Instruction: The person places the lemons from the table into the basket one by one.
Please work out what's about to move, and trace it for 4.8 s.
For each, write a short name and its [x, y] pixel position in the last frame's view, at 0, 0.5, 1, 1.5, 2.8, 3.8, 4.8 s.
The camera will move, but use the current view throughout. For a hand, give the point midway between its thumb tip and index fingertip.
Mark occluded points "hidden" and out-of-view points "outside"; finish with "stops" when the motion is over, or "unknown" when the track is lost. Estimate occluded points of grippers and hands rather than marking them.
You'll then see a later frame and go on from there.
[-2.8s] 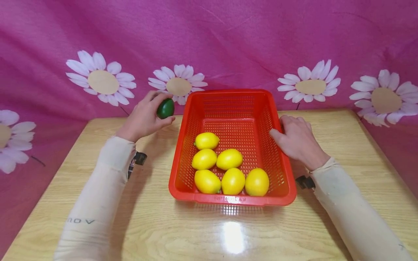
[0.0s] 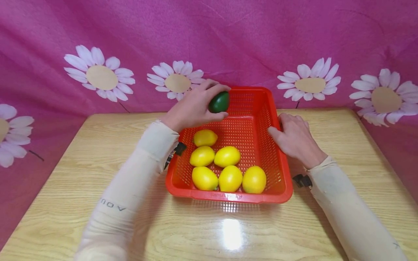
dark green lemon: [219, 102] [227, 108] [229, 114] [229, 120] [229, 131] [228, 133] [228, 134]
left hand: [231, 105] [238, 110] [240, 116] [239, 122] [237, 134] [235, 138] [235, 140]

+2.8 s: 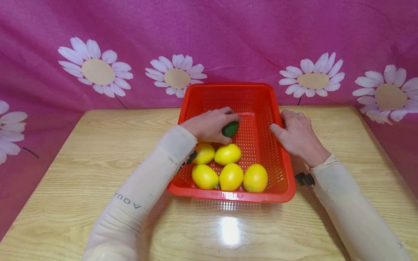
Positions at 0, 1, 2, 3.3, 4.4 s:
dark green lemon: [230, 128] [228, 131] [229, 132] [229, 134] [229, 137]
left hand: [238, 132] [236, 136] [236, 137] [236, 141] [234, 141]

